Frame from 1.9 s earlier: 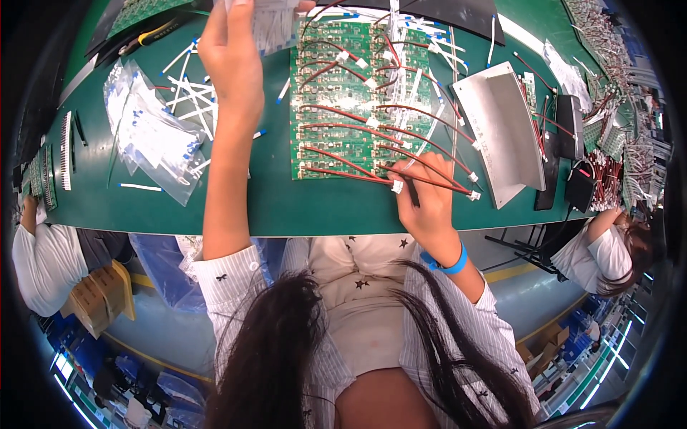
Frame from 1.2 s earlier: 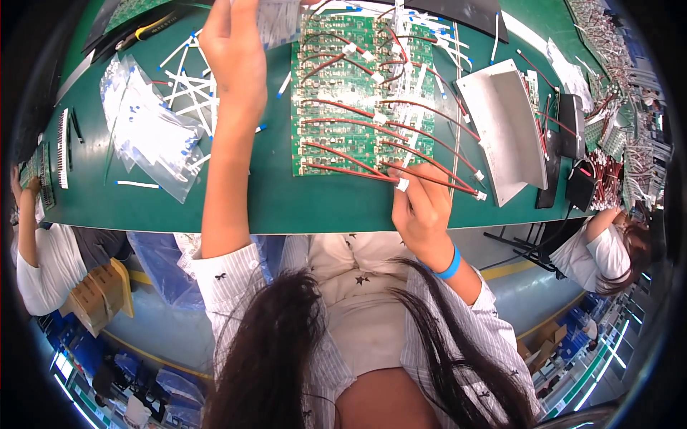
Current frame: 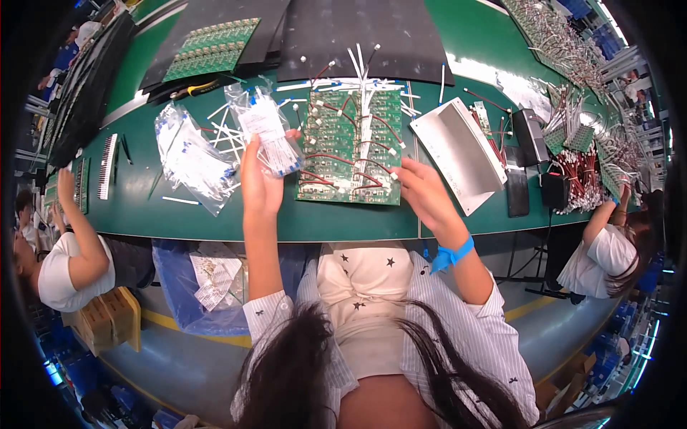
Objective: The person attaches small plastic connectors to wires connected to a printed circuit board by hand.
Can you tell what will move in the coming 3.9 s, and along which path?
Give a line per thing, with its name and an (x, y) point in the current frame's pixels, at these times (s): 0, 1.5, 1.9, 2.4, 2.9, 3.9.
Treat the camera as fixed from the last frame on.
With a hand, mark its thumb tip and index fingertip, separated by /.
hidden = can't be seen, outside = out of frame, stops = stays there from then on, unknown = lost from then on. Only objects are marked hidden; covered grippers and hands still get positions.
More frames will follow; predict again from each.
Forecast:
small clear bag of blue-tipped flat cables: (266, 129) (274, 183) (280, 157) stops
green circuit board strip with red wires: (328, 146) (349, 171) (395, 165) (386, 200) (384, 219) (402, 246)
green circuit board strip with red wires and white flat cables: (379, 147) (401, 158) (456, 161) (452, 192) (455, 202) (464, 227)
left hand: (255, 137)/(272, 123) (266, 191)/(281, 181) (285, 142)/(262, 128) (351, 193)/(382, 182) (381, 224)/(381, 207) (391, 272)/(403, 240)
right hand: (393, 170)/(385, 162) (408, 163)/(399, 165) (472, 175)/(456, 166) (472, 185)/(451, 186) (470, 201)/(454, 204) (480, 228)/(469, 225)

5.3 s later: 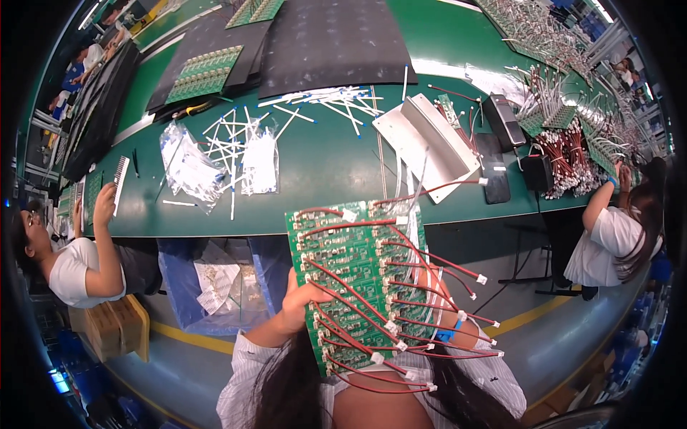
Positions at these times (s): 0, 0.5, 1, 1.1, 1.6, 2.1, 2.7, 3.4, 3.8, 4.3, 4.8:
green circuit board strip with red wires: (343, 284) (329, 278) (355, 207) (354, 202) (353, 202) (338, 207) (342, 206) (334, 186) (355, 170) (358, 169) (355, 176)
green circuit board strip with red wires and white flat cables: (404, 270) (412, 266) (477, 193) (492, 181) (505, 62) (559, 95) (514, 113) (515, 119) stops
left hand: (326, 303)/(337, 274) (304, 275)/(319, 253) (321, 202)/(327, 187) (321, 199)/(327, 186) (320, 201)/(325, 185) (308, 206)/(313, 189) (314, 207)/(320, 193) (322, 184)/(326, 174) (336, 156)/(339, 150) (323, 158)/(321, 142) (316, 163)/(319, 151)
right hand: (503, 290)/(492, 302) (426, 266)/(407, 262) (481, 189)/(465, 190) (492, 175)/(477, 175) (495, 84)/(498, 90) (554, 91)/(554, 84) (515, 116)/(523, 114) (569, 155)/(569, 150) (431, 222)/(426, 216) outside (514, 383)/(526, 407)

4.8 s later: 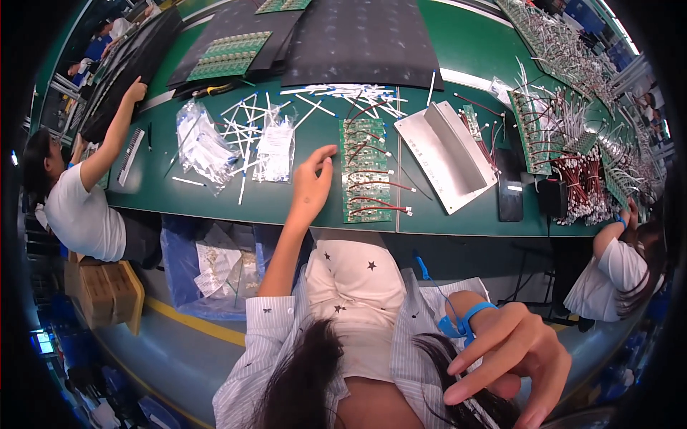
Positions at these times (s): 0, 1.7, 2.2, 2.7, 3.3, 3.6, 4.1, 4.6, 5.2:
small clear bag of blue-tipped flat cables: (275, 148) (327, 132) (366, 184) (373, 192) (361, 200) (371, 205) (362, 196) (358, 190) (367, 203)
white flat cable with blue tips: hidden hidden hidden hidden hidden (402, 169) (408, 178) (406, 167) (402, 205)
left hand: (327, 159)/(331, 147) (298, 99)/(293, 89) (391, 176)/(373, 86) (390, 200)/(394, 141) (374, 187)/(388, 161) (379, 192)/(393, 172) (373, 184)/(383, 162) (356, 186)/(370, 161) (352, 195)/(374, 168)
right hand: (504, 408)/outside (360, 198)/(365, 159) (387, 208)/(395, 207) (387, 221)/(381, 211) (419, 202)/(410, 189) (425, 174)/(421, 159) (424, 203)/(427, 193) (436, 178)/(421, 178) (418, 200)/(413, 203)

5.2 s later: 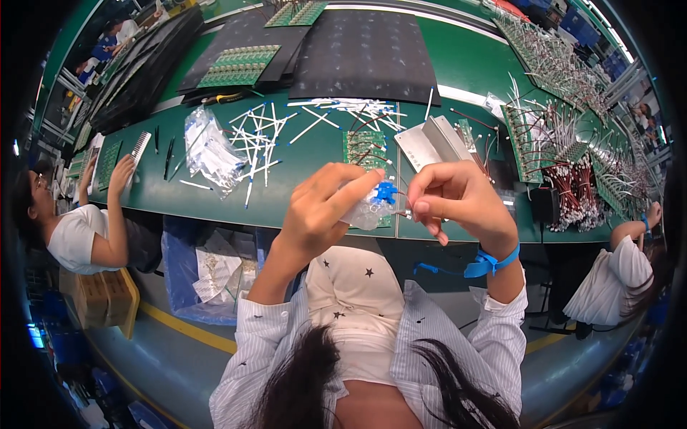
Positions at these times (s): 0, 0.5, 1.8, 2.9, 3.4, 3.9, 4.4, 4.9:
small clear bag of blue-tipped flat cables: (371, 205) (372, 211) (298, 167) (330, 134) stops
white flat cable with blue tips: (404, 206) (400, 195) (477, 160) (379, 108) (374, 108) (369, 114) (367, 115) (357, 116)
left hand: (356, 200)/(378, 173) (358, 205)/(383, 181) (299, 146)/(304, 136) (336, 116)/(340, 121) (334, 114)/(338, 118) stops
right hand: (418, 201)/(413, 205) (414, 215)/(411, 214) (452, 166)/(447, 169) (374, 142)/(371, 139) (368, 139)/(366, 136) (365, 142)/(363, 139) (364, 144)/(361, 142) (379, 135)/(378, 130)

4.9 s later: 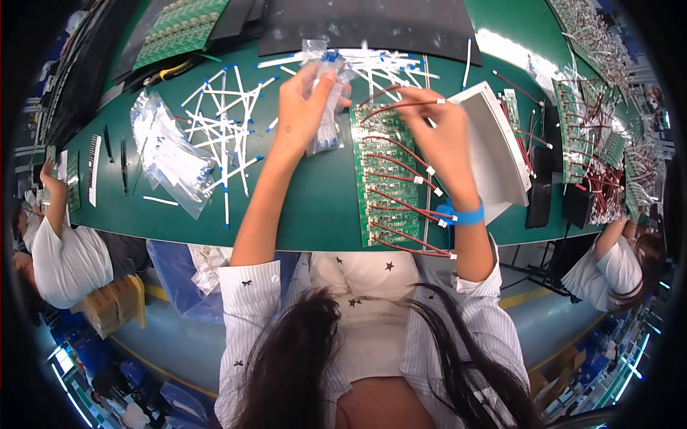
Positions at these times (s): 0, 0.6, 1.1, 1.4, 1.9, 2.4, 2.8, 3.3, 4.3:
small clear bag of blue-tipped flat cables: (326, 102) (331, 100) (328, 100) (327, 101) (329, 101) (314, 87) (315, 81) (315, 78) (307, 89)
white flat cable with blue tips: hidden hidden hidden hidden (351, 57) (339, 37) (346, 65) (353, 68) (389, 73)
left hand: (335, 73)/(340, 71) (346, 78)/(348, 71) (346, 73)/(349, 73) (344, 71)/(350, 72) (346, 72)/(353, 72) (327, 65)/(330, 64) (330, 75)/(325, 60) (325, 73)/(320, 59) (317, 66)/(317, 59)
right hand: (404, 107)/(401, 98) (366, 62)/(367, 54) (363, 52)/(363, 47) (367, 54)/(368, 44) (372, 52)/(366, 42) (389, 21)/(380, 36) (371, 71)/(374, 76) (378, 79)/(376, 83) (393, 118)/(392, 116)

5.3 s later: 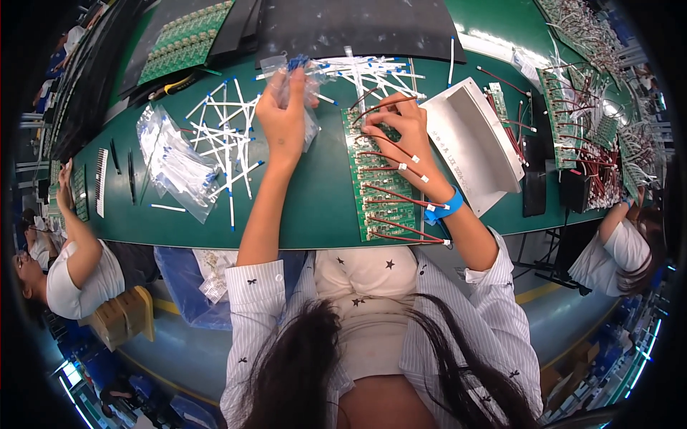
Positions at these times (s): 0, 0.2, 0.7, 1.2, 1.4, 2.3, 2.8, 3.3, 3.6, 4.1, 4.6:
small clear bag of blue-tipped flat cables: (299, 101) (298, 101) (302, 98) (299, 100) (300, 99) (305, 100) (316, 107) (316, 107) (318, 105) (319, 106) (312, 106)
left hand: (300, 72)/(304, 68) (299, 71)/(303, 68) (299, 71)/(306, 69) (299, 71)/(305, 69) (300, 70)/(306, 69) (304, 71)/(310, 68) (322, 74)/(328, 81) (322, 75)/(328, 80) (324, 75)/(331, 80) (326, 75)/(333, 81) (315, 73)/(325, 78)
right hand: (367, 131)/(370, 126) (368, 133)/(369, 127) (371, 133)/(371, 127) (367, 131)/(370, 126) (368, 129)/(369, 125) (365, 129)/(372, 109) stops

